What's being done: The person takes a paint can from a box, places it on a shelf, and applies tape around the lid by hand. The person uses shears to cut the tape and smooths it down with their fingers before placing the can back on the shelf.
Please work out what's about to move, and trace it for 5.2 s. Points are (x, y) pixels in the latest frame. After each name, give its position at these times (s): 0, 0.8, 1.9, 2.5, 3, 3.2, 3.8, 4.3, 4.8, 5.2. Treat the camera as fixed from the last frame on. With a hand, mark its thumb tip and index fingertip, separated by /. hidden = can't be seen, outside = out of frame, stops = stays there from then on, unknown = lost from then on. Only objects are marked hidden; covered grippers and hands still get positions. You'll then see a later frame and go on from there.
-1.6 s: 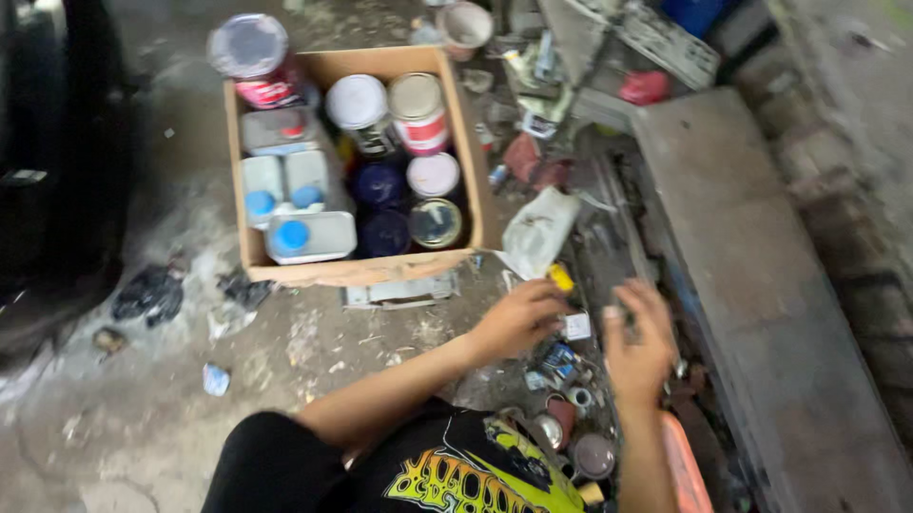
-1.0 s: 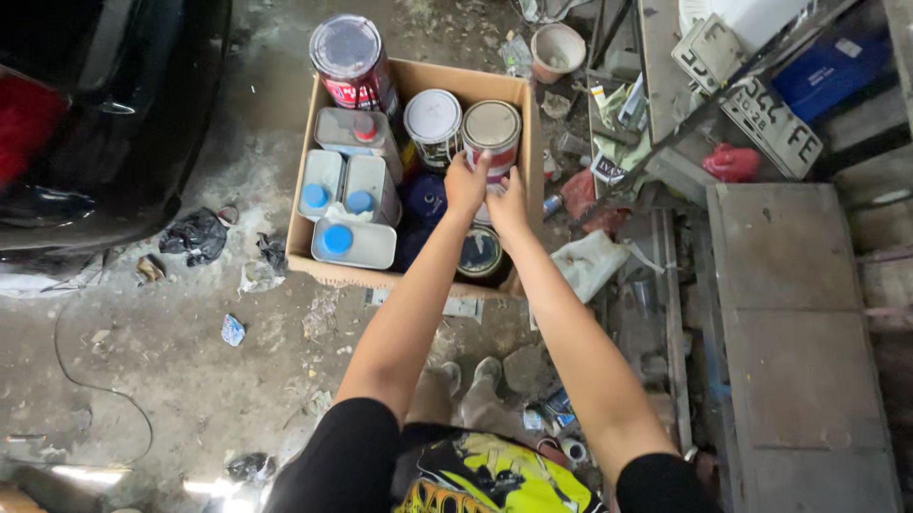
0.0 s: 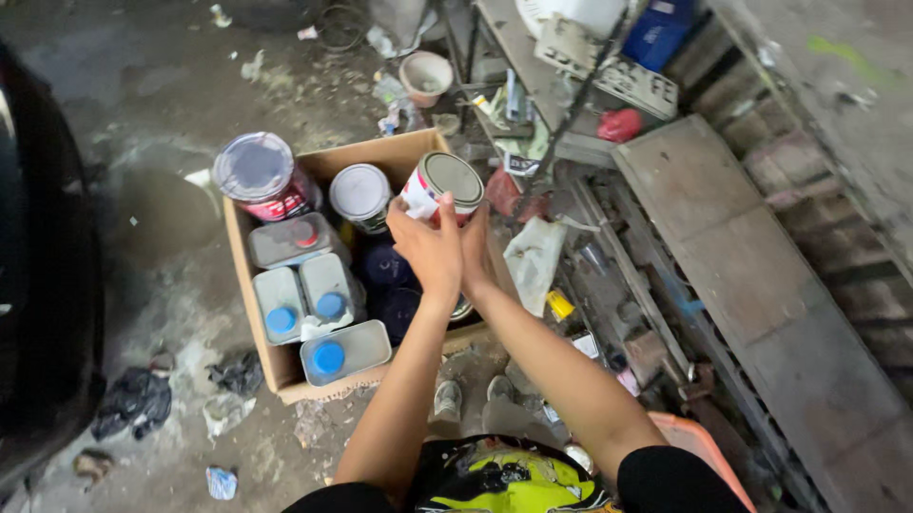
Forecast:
red and white paint can: (442, 188) outside outside outside outside outside outside outside outside outside
left hand: (449, 198)/(400, 197) outside (911, 249)/outside outside outside outside outside outside outside outside
right hand: (431, 212)/(472, 183) outside outside outside outside outside outside outside outside outside

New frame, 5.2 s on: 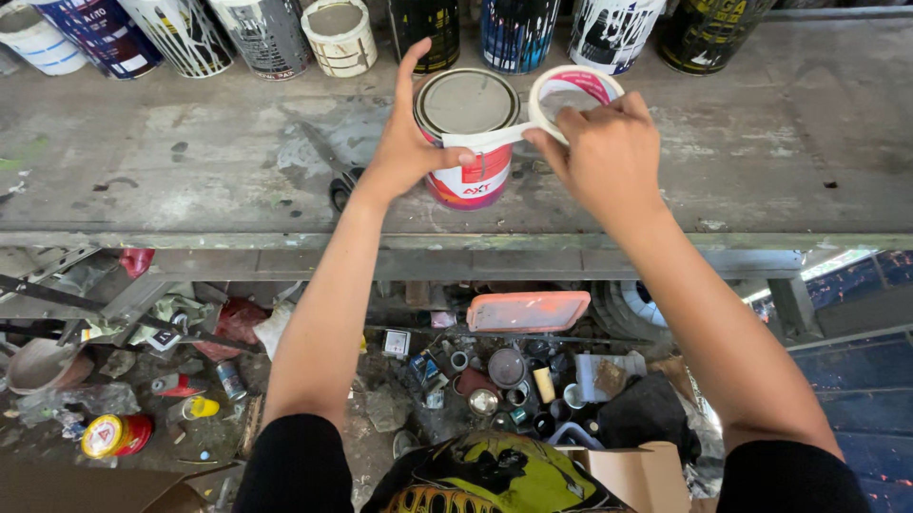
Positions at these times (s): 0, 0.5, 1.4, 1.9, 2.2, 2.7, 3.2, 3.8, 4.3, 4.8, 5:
red and white paint can: (468, 137) (465, 136) (452, 154) (457, 148) (464, 147) (458, 142) (455, 142) (458, 140) (461, 134) (440, 149) (446, 149)
roll of masking tape: (576, 104) (565, 107) (540, 166) (565, 99) (563, 99) (570, 117) (557, 96) (563, 96) (562, 97) (528, 153) (532, 156)
left hand: (476, 163)/(422, 40) (463, 164)/(437, 59) (462, 185)/(397, 55) (449, 176)/(419, 52) (454, 187)/(393, 67) (487, 180)/(404, 102) (467, 183)/(418, 96) (468, 184)/(417, 99) (508, 178)/(385, 122) (455, 195)/(413, 105) (449, 200)/(423, 107)
right hand: (529, 139)/(565, 127) (543, 145)/(563, 132) (526, 222)/(539, 196) (526, 141)/(557, 129) (528, 138)/(554, 125) (542, 162)/(563, 151) (527, 142)/(551, 135) (524, 130)/(548, 124) (523, 125)/(546, 122) (543, 207)/(562, 177) (536, 207)/(561, 192)

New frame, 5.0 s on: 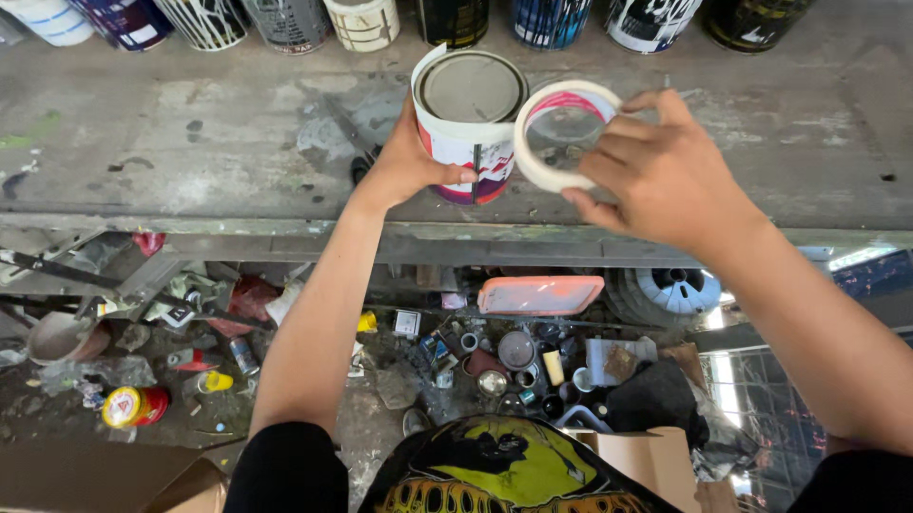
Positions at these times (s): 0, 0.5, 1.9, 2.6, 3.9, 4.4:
red and white paint can: (469, 125) (464, 127) (462, 117) (459, 121) (450, 108) (452, 102)
roll of masking tape: (568, 135) (585, 77) (587, 103) (560, 67) (575, 94) (559, 58)
left hand: (471, 181)/(445, 79) (466, 180)/(443, 82) (470, 169)/(424, 64) (467, 170)/(433, 76) (468, 153)/(419, 57) (460, 149)/(422, 57)
right hand: (570, 192)/(598, 176) (564, 124)/(601, 118) (553, 171)/(589, 145) (528, 122)/(557, 102) (554, 139)/(589, 127) (531, 99)/(563, 99)

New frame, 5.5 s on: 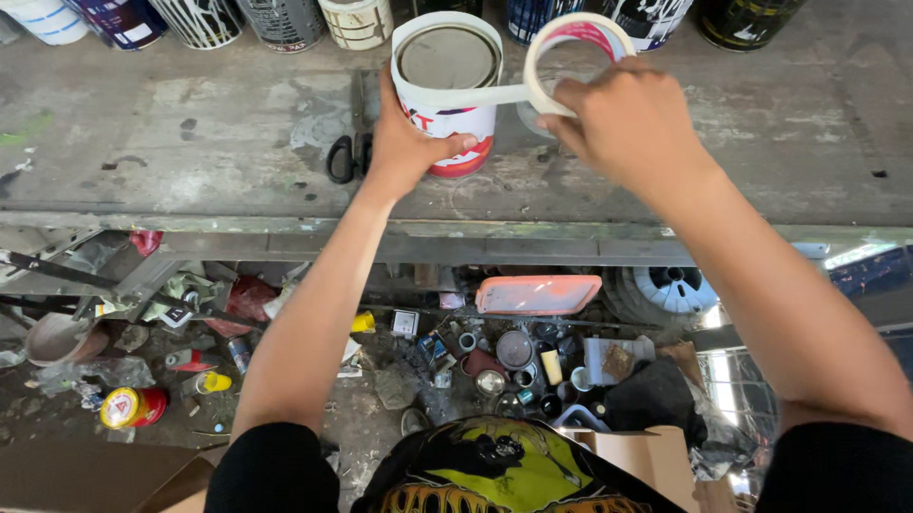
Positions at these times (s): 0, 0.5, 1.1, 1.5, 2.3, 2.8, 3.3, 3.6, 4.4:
red and white paint can: (447, 97) (450, 104) (450, 98) (474, 100) stops
roll of masking tape: (579, 64) (550, 44) (545, 47) (551, 44) (584, 41) (595, 36) stops
black-handled scissors: (355, 137) (355, 137) (355, 137) (355, 137) (391, 157) (416, 172) (625, 229) (606, 192) (604, 157)
left hand: (473, 144)/(406, 54) (466, 152)/(410, 62) (465, 150)/(408, 57) (419, 42)/outside (580, 19)/(573, 9) (592, 11)/outside (601, 14)/outside (601, 13)/(588, 4) (601, 17)/(591, 7)
right hand: (543, 127)/(570, 101) (515, 92)/(541, 77) (525, 89)/(541, 78) (537, 92)/(548, 75) (369, 168)/(388, 157) (416, 233)/(436, 175) (650, 285)/(621, 302) (637, 233)/(599, 273) (622, 198)/(623, 240)

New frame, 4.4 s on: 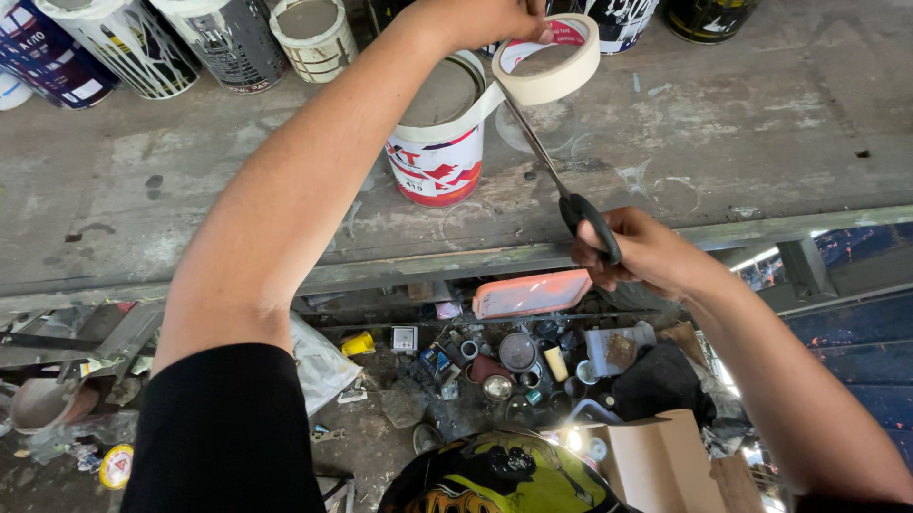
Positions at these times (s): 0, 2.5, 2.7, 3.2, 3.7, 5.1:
red and white paint can: (438, 134) (438, 134) (438, 134) (422, 159) (419, 159) (400, 168)
roll of masking tape: (546, 58) (590, 129) (566, 136) stops
black-handled scissors: (565, 194) (659, 193) stops
right hand: (590, 226)/(597, 262) (576, 157)/(584, 132) (543, 169)/(557, 126) (449, 206)/(485, 172) (469, 155)/(481, 151) (449, 181)/(453, 166)

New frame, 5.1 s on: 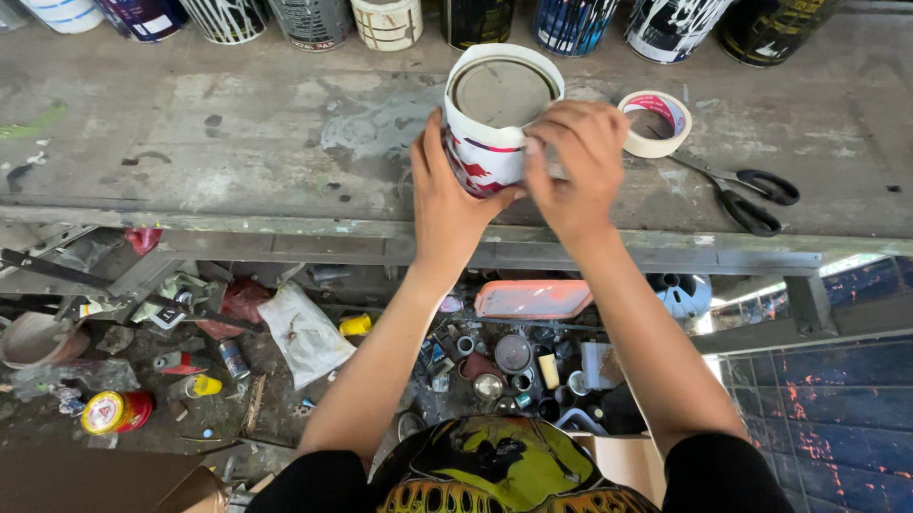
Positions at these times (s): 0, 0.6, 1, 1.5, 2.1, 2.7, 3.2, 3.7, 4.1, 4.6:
red and white paint can: (496, 120) (487, 119) (488, 117) (485, 106) (489, 117) (494, 116) (494, 113) (489, 102) (495, 108) (493, 109)
left hand: (520, 193)/(437, 109) (447, 175)/(415, 100) (484, 171)/(491, 138) (495, 155)/(494, 119) (510, 173)/(477, 124) (495, 175)/(493, 147) (500, 164)/(498, 128) (502, 149)/(485, 121) (518, 179)/(473, 122) (498, 175)/(495, 144)
right hand: (541, 140)/(551, 125) (511, 195)/(537, 150) (516, 172)/(512, 144) (513, 137)/(514, 118) (546, 126)/(529, 111) (514, 175)/(514, 156) (516, 152)/(517, 138) (514, 145)/(519, 122) (543, 136)/(545, 100) (514, 175)/(518, 155)

